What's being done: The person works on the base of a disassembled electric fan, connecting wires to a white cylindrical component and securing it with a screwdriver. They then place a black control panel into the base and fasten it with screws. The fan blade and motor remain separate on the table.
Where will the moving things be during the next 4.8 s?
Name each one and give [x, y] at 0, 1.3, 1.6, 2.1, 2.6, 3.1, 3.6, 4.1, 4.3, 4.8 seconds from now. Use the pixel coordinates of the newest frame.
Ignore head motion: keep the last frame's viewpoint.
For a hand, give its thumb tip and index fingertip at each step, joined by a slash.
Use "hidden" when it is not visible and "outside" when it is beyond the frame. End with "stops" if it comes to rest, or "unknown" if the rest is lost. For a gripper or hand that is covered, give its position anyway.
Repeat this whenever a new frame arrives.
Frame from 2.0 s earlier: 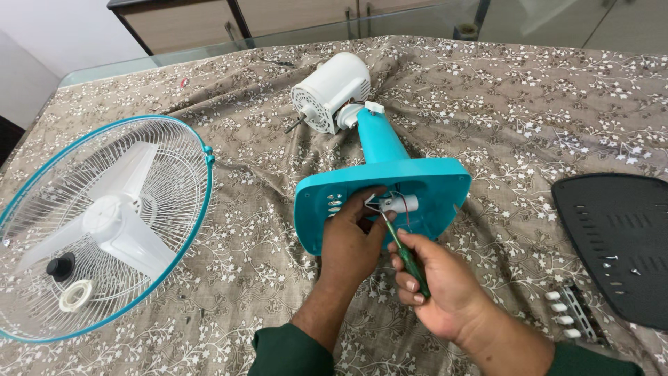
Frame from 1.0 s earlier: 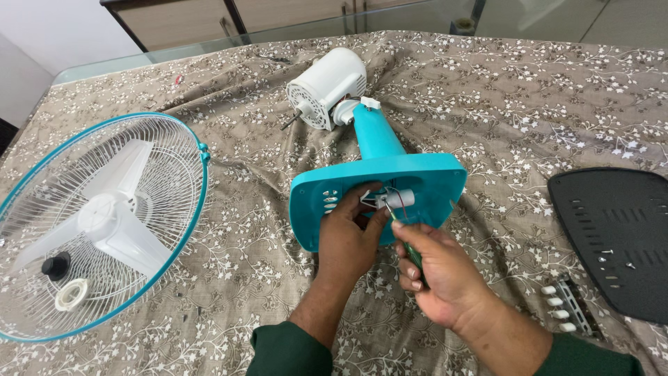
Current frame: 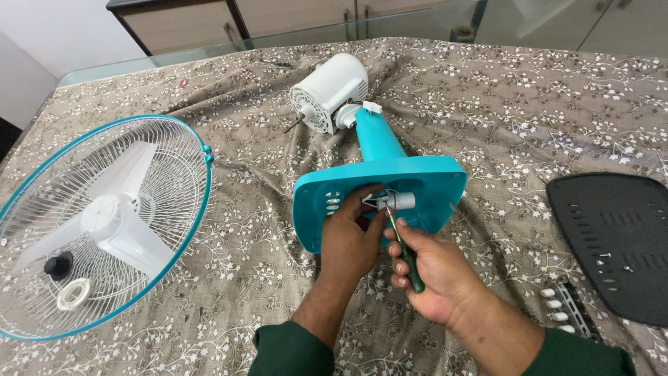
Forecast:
green-handled screwdriver: [404, 251] [446, 278] [441, 283] [426, 241] [419, 232] [407, 220] [410, 242] [419, 260] [451, 263] [532, 216]
teal fan base with white motor: [380, 173] [382, 172] [382, 172] [382, 172] [384, 169] [385, 166] [384, 169] [382, 170] [386, 160] [386, 160]
left hand: [387, 213]/[381, 187] [400, 261]/[385, 241] [383, 284]/[376, 274] [381, 213]/[339, 166] [382, 211]/[349, 166] [384, 206]/[348, 169] [382, 208]/[348, 171] [386, 216]/[351, 170] [376, 220]/[342, 180] [313, 323]/[295, 291]
right hand: [403, 224]/[392, 236] [441, 272]/[419, 258] [439, 295]/[434, 253] [417, 245]/[415, 225] [414, 241]/[410, 224] [409, 239]/[409, 225] [414, 232]/[407, 233] [413, 253]/[408, 255] [445, 275]/[444, 258] [520, 245]/[523, 216]

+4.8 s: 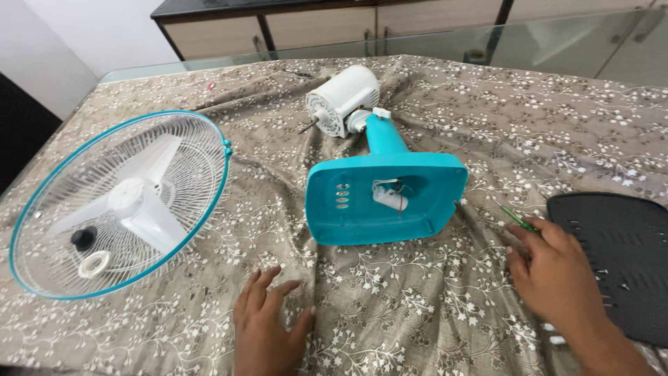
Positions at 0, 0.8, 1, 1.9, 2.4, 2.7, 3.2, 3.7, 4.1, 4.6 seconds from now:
green-handled screwdriver: [520, 221] [522, 239] stops
left hand: [309, 312]/[294, 280] [255, 332]/[240, 306] [195, 322]/[186, 311] [163, 311]/[150, 291] [163, 296]/[162, 280] [153, 293]/[151, 292] [167, 306]/[164, 301] [185, 297]/[181, 296] [192, 300]/[187, 298] [314, 300]/[320, 295]
right hand: [511, 251]/[515, 224] [400, 305]/[400, 272] [383, 303]/[382, 272] [181, 304]/[173, 287] [179, 305]/[187, 296] [180, 305]/[188, 295] [185, 302]/[193, 294] [203, 313]/[209, 302] [284, 322]/[288, 309] [397, 309]/[388, 312]

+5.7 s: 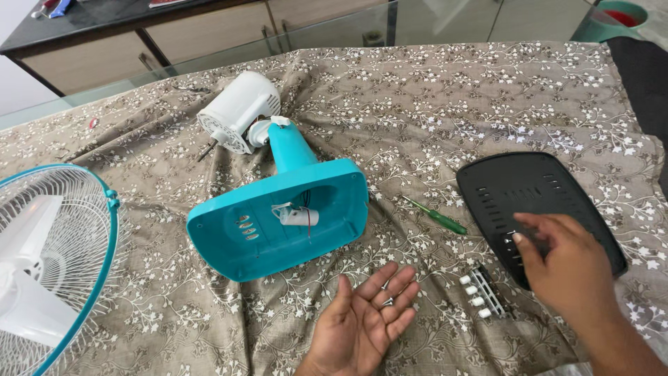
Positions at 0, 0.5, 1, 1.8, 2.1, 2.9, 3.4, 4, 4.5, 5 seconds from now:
small silver screw: hidden hidden [530, 237] [403, 298] hidden hidden hidden hidden hidden hidden
left hand: [339, 273]/[396, 266] [334, 269]/[398, 268] [334, 267]/[393, 268] [328, 268]/[405, 276] [329, 267]/[403, 276] [329, 266]/[402, 272] [323, 264]/[400, 269] [321, 270]/[403, 274] [313, 270]/[398, 271] [306, 267]/[394, 264]
right hand: [517, 239]/[516, 217] [521, 244]/[519, 225] [533, 245]/[533, 233] [411, 301]/[408, 288] [424, 291]/[419, 276] [505, 243]/[511, 238] [455, 264]/[454, 259] [416, 299]/[411, 285] [408, 309]/[407, 295] [443, 277]/[436, 271]

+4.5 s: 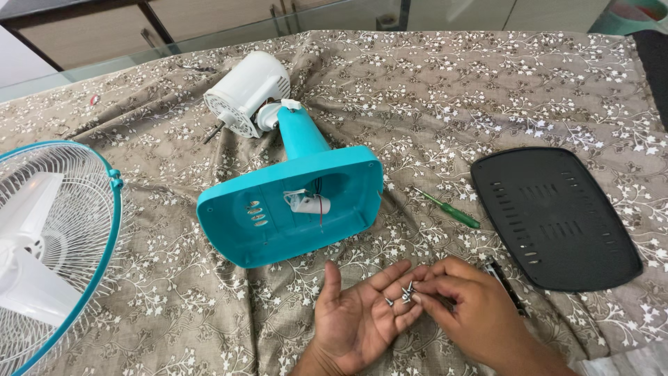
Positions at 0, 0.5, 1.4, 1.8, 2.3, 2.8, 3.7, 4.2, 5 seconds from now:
bunch of small silver screws: [405, 294] [400, 291] [393, 283] [390, 280] [393, 286] [394, 283] [341, 292] [254, 338] hidden
small silver screw: hidden hidden hidden hidden hidden [399, 302] [409, 303] [311, 342] [209, 340]
left hand: [324, 259]/[410, 264] [317, 256]/[407, 256] [326, 257]/[407, 259] [323, 255]/[392, 245] [324, 259]/[401, 254] [316, 259]/[396, 250] [269, 279]/[342, 258] [173, 349]/[253, 303] [124, 350]/[101, 320]
right hand: [419, 302]/[418, 288] [455, 272]/[448, 266] [396, 299]/[397, 293] [447, 271]/[434, 271] [411, 288]/[403, 281] [401, 311]/[402, 293] [432, 261]/[381, 273] [353, 266]/[286, 316] [234, 266]/[185, 317]

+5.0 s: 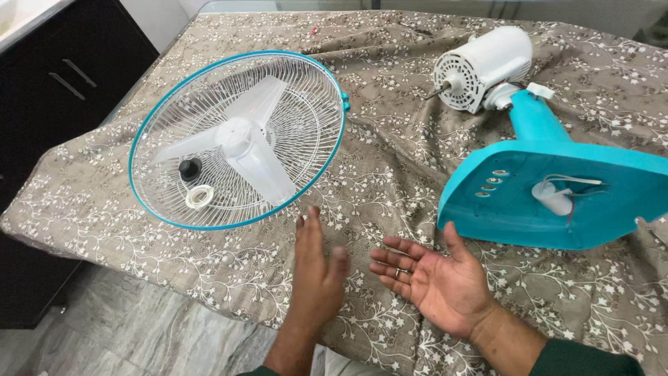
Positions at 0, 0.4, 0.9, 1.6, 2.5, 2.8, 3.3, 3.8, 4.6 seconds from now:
black switch panel with white buttons: outside outside outside outside [509, 295] [498, 295] [503, 219] [493, 188] [488, 189]
left hand: [339, 244]/[310, 211] [370, 260]/[336, 221] [389, 257]/[363, 211] [568, 347]/[561, 304] [497, 292]/[505, 270] [475, 276]/[498, 273] [493, 237]/[470, 203] [502, 203]/[466, 136] [488, 194]/[471, 161]
right hand: [452, 219]/[384, 242] [457, 221]/[389, 241] [510, 275]/[471, 284] outside [549, 313]/[539, 277] [522, 315]/[521, 260] [495, 243]/[486, 234] [482, 212]/[491, 211] [472, 211]/[496, 198]

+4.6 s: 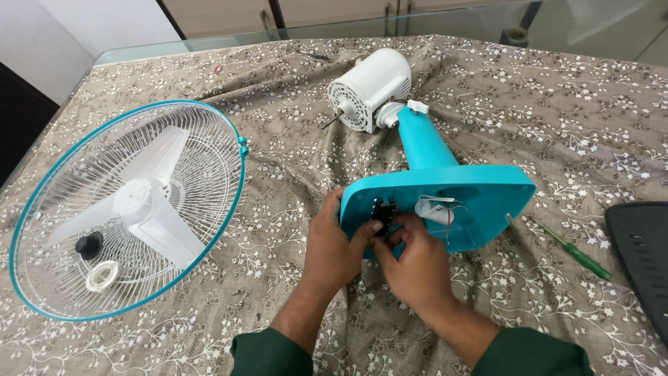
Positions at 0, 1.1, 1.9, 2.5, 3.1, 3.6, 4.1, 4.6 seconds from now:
black switch panel with white buttons: [382, 215] [385, 215] [381, 217] [384, 212] [383, 214] [383, 213] [396, 214] [392, 214]
left hand: [378, 223]/[358, 193] [383, 234]/[355, 196] [366, 246]/[327, 195] [391, 215]/[381, 201] [389, 219]/[380, 205] [388, 217]/[389, 186] [393, 216]/[394, 198] [393, 212]/[385, 202]
right hand: [373, 239]/[392, 221] [381, 216]/[391, 208] [393, 276]/[395, 261] [389, 234]/[398, 197] [385, 228]/[394, 204] [392, 226]/[397, 202] [383, 226]/[396, 199] [384, 225]/[397, 220]

